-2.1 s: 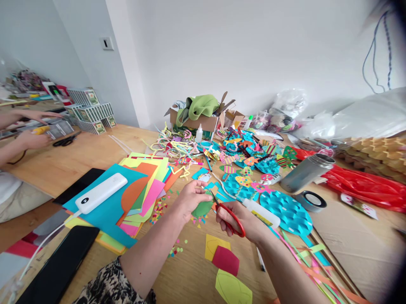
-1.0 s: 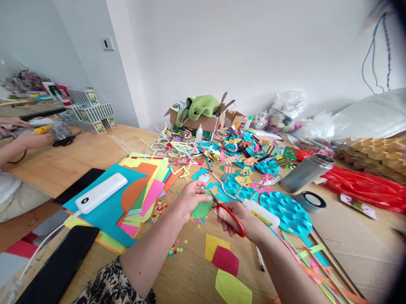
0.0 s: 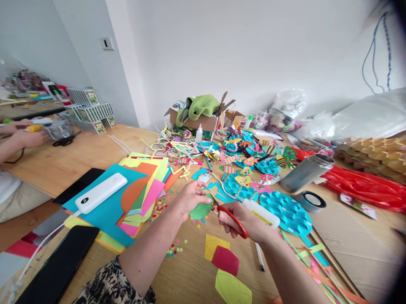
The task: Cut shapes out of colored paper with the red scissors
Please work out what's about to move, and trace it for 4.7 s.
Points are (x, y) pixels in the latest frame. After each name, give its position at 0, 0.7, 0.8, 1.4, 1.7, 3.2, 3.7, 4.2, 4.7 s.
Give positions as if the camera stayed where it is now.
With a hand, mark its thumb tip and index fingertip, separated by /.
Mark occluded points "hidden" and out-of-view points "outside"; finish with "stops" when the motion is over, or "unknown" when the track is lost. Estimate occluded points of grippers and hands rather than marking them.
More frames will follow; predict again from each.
red-handled scissors: (227, 212) (228, 213) (229, 212) (241, 203) (241, 203) (230, 205) stops
small green paper piece: (200, 210) (200, 211) (201, 209) (213, 185) (214, 185) (205, 186) stops
left hand: (214, 202)/(208, 187) (216, 203)/(210, 188) (216, 203)/(210, 188) (189, 170)/(213, 176) (224, 182)/(228, 195) (221, 187)/(216, 194) (222, 188)/(217, 194) (222, 188)/(215, 195) (222, 188)/(215, 191)
right hand: (213, 218)/(223, 224) (214, 218)/(224, 225) (214, 216)/(224, 224) (228, 193)/(225, 212) (229, 193)/(226, 212) (218, 198)/(219, 213) (214, 201)/(220, 214) stops

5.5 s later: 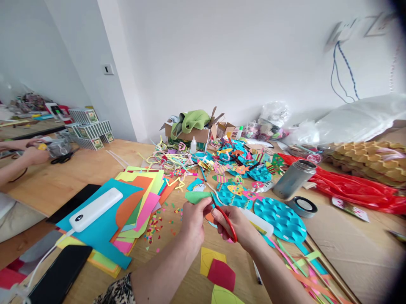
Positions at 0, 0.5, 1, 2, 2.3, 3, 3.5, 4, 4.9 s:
small green paper piece: (198, 198) (198, 197) (198, 197) (199, 196) (199, 196) (202, 190) stops

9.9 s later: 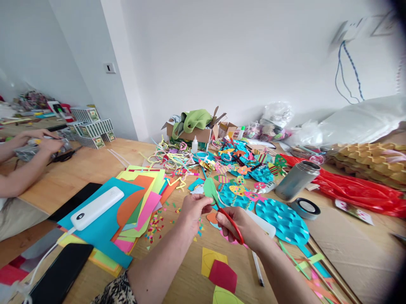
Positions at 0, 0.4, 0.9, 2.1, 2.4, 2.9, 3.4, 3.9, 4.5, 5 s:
small green paper piece: (211, 190) (211, 190) (212, 189) (213, 189) (215, 190) (215, 191) (210, 197) (207, 197) (210, 201) (211, 203)
left hand: (214, 199)/(211, 202) (215, 201)/(211, 203) (216, 200)/(212, 203) (215, 201)/(212, 203) (215, 202)/(211, 204) (217, 202)/(211, 205) (214, 190)/(212, 195) (210, 193)/(207, 192) (214, 200)/(208, 193) (215, 201)/(208, 194)
right hand: (210, 216)/(222, 227) (209, 217)/(223, 227) (210, 215)/(223, 226) (210, 217)/(223, 228) (211, 214)/(222, 227) (212, 214)/(222, 227) (209, 223)/(222, 232) (217, 212)/(221, 229) (221, 209)/(220, 228) (220, 212)/(220, 229)

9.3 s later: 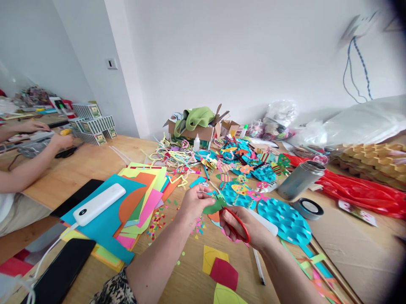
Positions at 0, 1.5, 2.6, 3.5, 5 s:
left hand: (218, 201)/(211, 192) (217, 202)/(213, 193) (217, 200)/(210, 192) (216, 189)/(216, 195) (219, 199)/(215, 201)

